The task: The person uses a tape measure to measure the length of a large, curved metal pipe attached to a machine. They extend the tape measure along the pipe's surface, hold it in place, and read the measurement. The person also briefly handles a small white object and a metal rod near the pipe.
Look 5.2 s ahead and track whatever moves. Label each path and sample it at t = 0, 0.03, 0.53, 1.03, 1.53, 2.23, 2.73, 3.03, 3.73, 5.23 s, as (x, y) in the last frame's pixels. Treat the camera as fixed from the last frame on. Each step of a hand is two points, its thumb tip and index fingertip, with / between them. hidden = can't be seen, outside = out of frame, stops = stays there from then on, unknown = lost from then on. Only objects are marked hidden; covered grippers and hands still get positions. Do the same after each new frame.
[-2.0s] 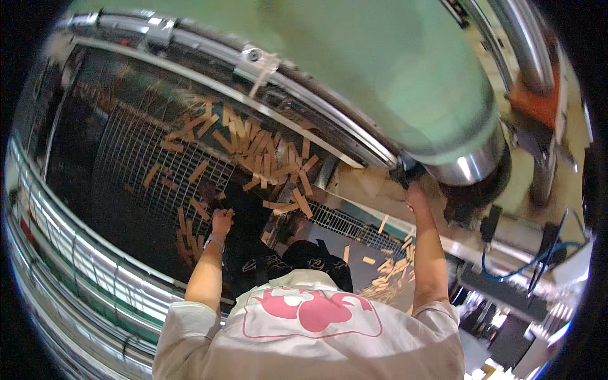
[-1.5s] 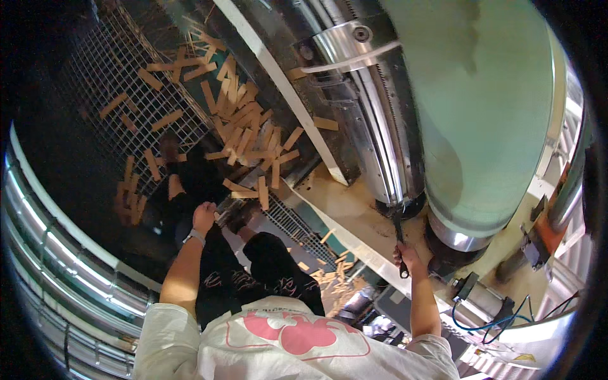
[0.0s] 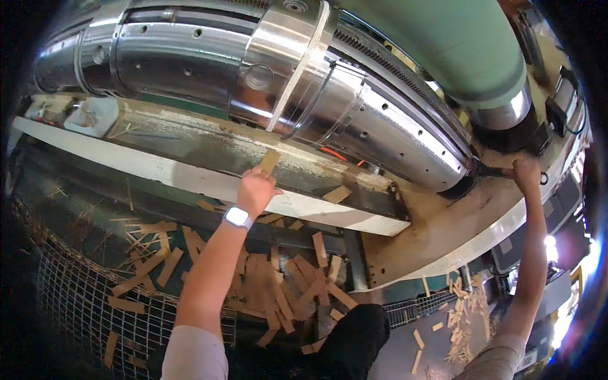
silver hex key: hidden hidden hidden (266, 194) (370, 155) (470, 119) (472, 118) (469, 127) (466, 140) (452, 179)
left hand: (280, 193)/(269, 184) (280, 193)/(269, 183) (280, 195)/(267, 186) (306, 198)/(305, 194) (474, 157)/(472, 151) (473, 152)/(469, 145) (468, 148)/(468, 144) (471, 152)/(471, 146) (465, 147)/(465, 142) (466, 162)/(456, 161)

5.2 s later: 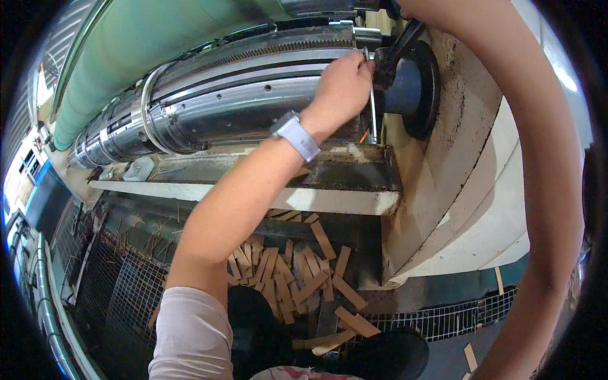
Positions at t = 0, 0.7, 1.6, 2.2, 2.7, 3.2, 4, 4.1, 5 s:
black adjustable wrench: (407, 39) (416, 32) (410, 36) (420, 35) (466, 45) (496, 55) (465, 67) (460, 84) (477, 102)
silver hex key: (372, 100) (386, 89) (337, 30) (393, 99) (364, 163) (263, 178) stops
left hand: (371, 61)/(360, 72) (379, 50)/(372, 61) (339, 42)/(349, 37) (374, 58)/(379, 68) (350, 173)/(350, 164) (265, 185)/(264, 183) stops

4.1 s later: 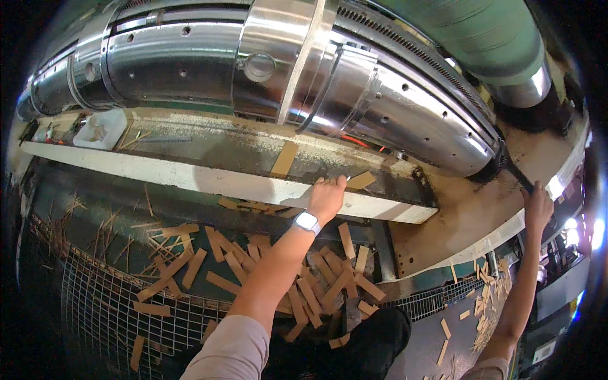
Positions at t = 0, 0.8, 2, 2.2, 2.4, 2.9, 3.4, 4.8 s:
black adjustable wrench: (520, 177) (519, 184) (496, 193) stops
silver hex key: (338, 180) (336, 179) (332, 182) (329, 183) (329, 183) (322, 188) stops
right hand: (528, 190)/(538, 186) (527, 198)/(531, 209) (493, 211)/(491, 221) (493, 210)/(490, 220) (493, 210)/(490, 221) (493, 210)/(490, 221) (490, 210)/(487, 221) (489, 207)/(486, 222)

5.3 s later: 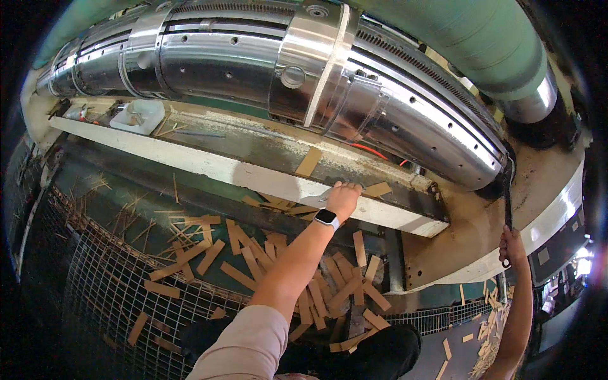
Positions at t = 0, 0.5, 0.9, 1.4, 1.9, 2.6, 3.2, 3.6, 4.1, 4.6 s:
right hand: (505, 226)/(505, 237) (506, 226)/(508, 234) (511, 227)/(511, 235) (516, 250)/(514, 236) (523, 255)/(510, 264) (536, 253)/(523, 262) (537, 248)/(525, 259) (534, 251)/(522, 260) (513, 243)/(518, 233) (508, 236)/(506, 230)

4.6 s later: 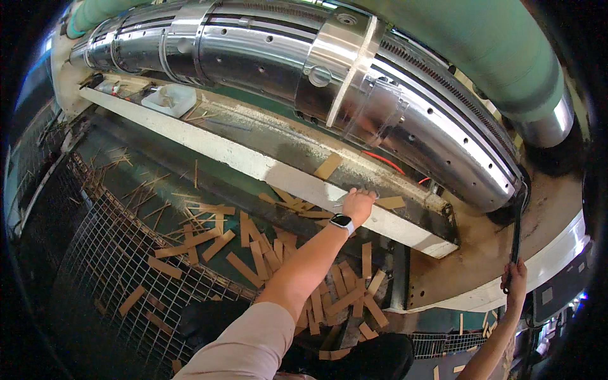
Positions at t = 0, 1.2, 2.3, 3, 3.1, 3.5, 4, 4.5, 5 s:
black adjustable wrench: (517, 236) (335, 171) (320, 182) stops
silver hex key: (356, 199) (307, 176) (472, 213) (536, 193) stops
left hand: (367, 201)/(369, 200) (314, 179)/(317, 175) (318, 187)/(313, 180) (315, 184)/(311, 181) stops
right hand: (513, 262)/(512, 256) (353, 184)/(357, 173) (484, 214)/(479, 214) (554, 198)/(548, 199) (554, 196)/(548, 198) (556, 191)/(548, 194) (555, 202)/(552, 195) (555, 203)/(548, 203) (553, 196)/(548, 205)

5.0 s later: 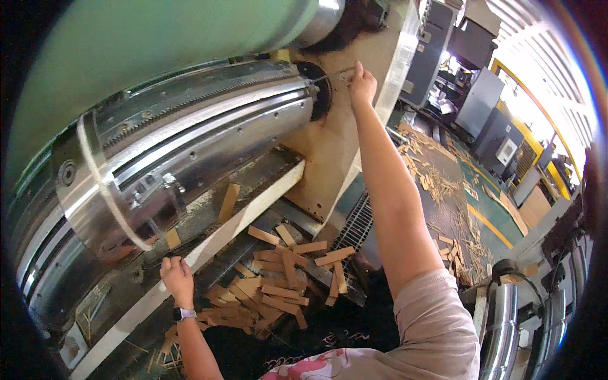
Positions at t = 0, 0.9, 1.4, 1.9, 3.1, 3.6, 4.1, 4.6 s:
silver hex key: (334, 74) (324, 86) (322, 84) (317, 79) (333, 92) (333, 93) (332, 87) (351, 189)
left hand: (183, 262)/(179, 260) (179, 262)/(176, 262) (179, 265)/(172, 263) (178, 262)/(175, 262) (194, 255)/(186, 256) (195, 257)/(188, 258) (191, 258)/(185, 259) (185, 260)/(183, 261)
right hand: (356, 65)/(355, 73) (328, 91)/(332, 92) (328, 90)/(329, 87) (329, 84)/(326, 80) (334, 99)/(334, 105) (331, 100)/(327, 107) (335, 94)/(335, 98) (345, 190)/(348, 193)

